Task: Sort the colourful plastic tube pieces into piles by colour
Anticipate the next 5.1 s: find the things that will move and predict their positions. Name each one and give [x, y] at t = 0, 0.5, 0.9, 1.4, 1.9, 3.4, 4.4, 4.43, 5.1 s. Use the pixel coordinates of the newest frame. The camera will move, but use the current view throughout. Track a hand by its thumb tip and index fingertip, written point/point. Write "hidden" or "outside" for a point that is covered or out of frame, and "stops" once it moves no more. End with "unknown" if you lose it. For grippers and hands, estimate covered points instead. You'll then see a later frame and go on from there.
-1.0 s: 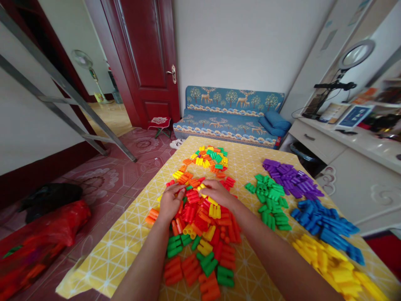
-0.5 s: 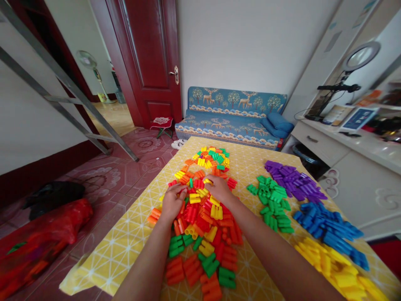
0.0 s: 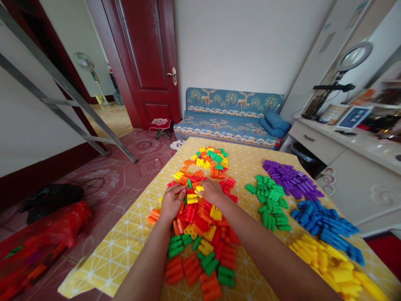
bunch of yellow tube pieces: [195, 196] [192, 197] [191, 196] [214, 188] [305, 276] hidden hidden hidden hidden
bunch of yellow tube pieces: [216, 213] [216, 213] [216, 213] [216, 213] [216, 213] [216, 207] [232, 196] stops
left hand: [185, 190]/[187, 188] [184, 189]/[186, 187] [185, 190]/[187, 187] [184, 191]/[186, 187] [184, 190]/[185, 187] [184, 190]/[186, 187] [183, 186]/[185, 184] [184, 186]/[185, 185] [216, 217]/[216, 219]
right hand: [200, 193]/[200, 185] [190, 205]/[191, 193] [188, 203]/[189, 190] [201, 191]/[205, 181] [308, 284]/[291, 257] [220, 224]/[209, 205] [230, 194]/[230, 191] stops

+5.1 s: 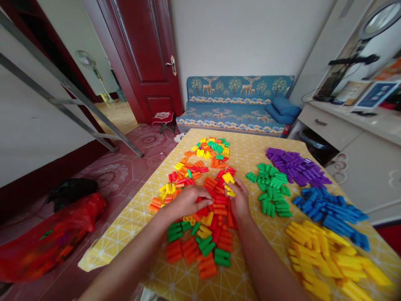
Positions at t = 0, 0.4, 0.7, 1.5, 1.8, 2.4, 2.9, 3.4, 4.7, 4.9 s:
bunch of yellow tube pieces: [229, 183] [229, 183] [227, 183] [227, 185] [226, 184] [223, 185] [223, 186] [226, 187] [384, 271] [340, 261]
yellow tube pieces: [207, 219] [207, 219] [207, 219] [209, 217] [208, 208] [212, 182] [218, 178] hidden hidden hidden
left hand: [212, 204]/[213, 206] [191, 225]/[207, 216] [199, 190]/[208, 183] [207, 227]/[215, 213] [204, 213]/[213, 206] [205, 172]/[214, 170] [204, 175]/[217, 171] [216, 188]/[224, 179] [221, 190]/[225, 181] [222, 191]/[226, 182]
right hand: [229, 183]/[229, 180] [228, 183]/[229, 179] [228, 182]/[228, 178] [227, 183]/[227, 179] [228, 182]/[227, 175] [224, 182]/[222, 176] [220, 184]/[226, 173] [222, 183]/[225, 176] [376, 263]/[377, 260] [351, 262]/[350, 251]

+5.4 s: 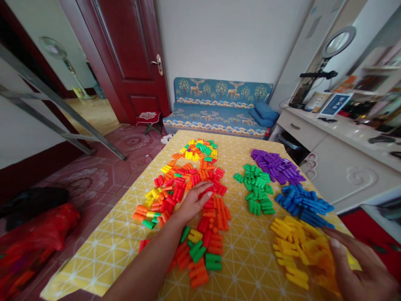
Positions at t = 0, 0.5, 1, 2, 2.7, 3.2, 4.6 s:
bunch of yellow tube pieces: [152, 196] [152, 196] [152, 196] hidden [195, 176] [208, 193] [209, 195]
left hand: [211, 193]/[215, 184] [196, 176]/[200, 171] [168, 173]/[174, 167] unknown
right hand: [333, 242]/[326, 231] [218, 191]/[215, 192] [218, 192]/[216, 197] [219, 192]/[216, 197] [216, 193]/[213, 193] [212, 188]/[215, 180] [199, 199]/[204, 186]

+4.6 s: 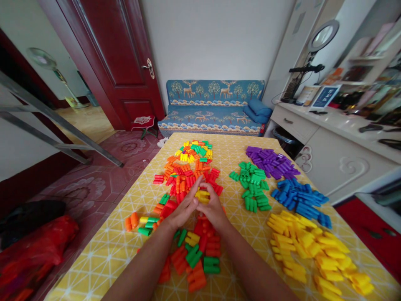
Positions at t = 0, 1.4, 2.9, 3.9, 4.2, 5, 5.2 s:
yellow tube piece: [192, 239] [192, 239] [187, 236] hidden hidden [191, 201] [199, 197]
small yellow tube piece: [143, 220] [143, 220] [141, 221] [164, 194] [169, 187] [186, 198] [193, 193]
left hand: [196, 198]/[201, 179] [199, 194]/[203, 180] [140, 224]/[151, 216] [182, 192]/[183, 200] [168, 185]/[173, 189] [183, 197]/[185, 196] [184, 198]/[187, 194]

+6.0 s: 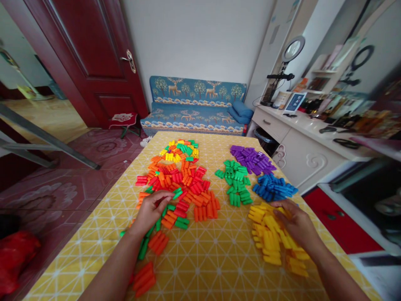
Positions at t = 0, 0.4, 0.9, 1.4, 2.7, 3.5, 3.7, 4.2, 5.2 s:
yellow tube pieces: hidden hidden hidden hidden [182, 160] [180, 164] [181, 162] [192, 166] [190, 168]
left hand: [171, 198]/[174, 196] [171, 197]/[175, 197] [170, 195]/[174, 194] [174, 167]/[177, 168] [175, 164]/[179, 159] [179, 169]/[184, 161] [181, 166]/[185, 160] [185, 170]/[190, 170] [183, 170]/[187, 163]
right hand: [274, 209]/[272, 205] [264, 210]/[264, 205] [200, 181]/[203, 173] [202, 173]/[201, 172] [207, 172]/[206, 172] [198, 175]/[196, 172] [199, 175]/[197, 173] [197, 171]/[197, 164] [192, 173]/[192, 165]

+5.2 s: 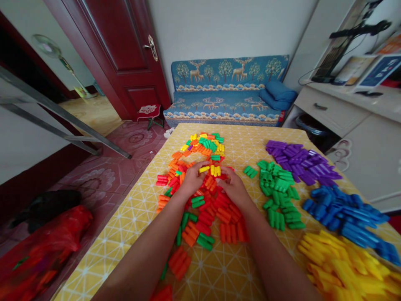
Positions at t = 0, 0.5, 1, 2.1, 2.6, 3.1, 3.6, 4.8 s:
yellow tube pieces: [216, 171] [232, 171] [245, 184] [240, 177] [211, 154] [221, 153] [220, 152] [381, 275]
small yellow tube piece: [204, 169] [202, 167] [201, 167] [202, 166] [204, 155] hidden hidden hidden
left hand: [206, 172]/[211, 163] [205, 170]/[210, 163] [206, 170]/[210, 166] [210, 168]/[210, 164] [208, 161]/[207, 148] [211, 167]/[210, 156] stops
right hand: [217, 177]/[217, 167] [226, 171]/[227, 167] [238, 183]/[237, 175] [233, 175]/[231, 174] [202, 152]/[205, 152] [220, 156]/[218, 151] [219, 156]/[220, 152] [362, 270]/[363, 251]

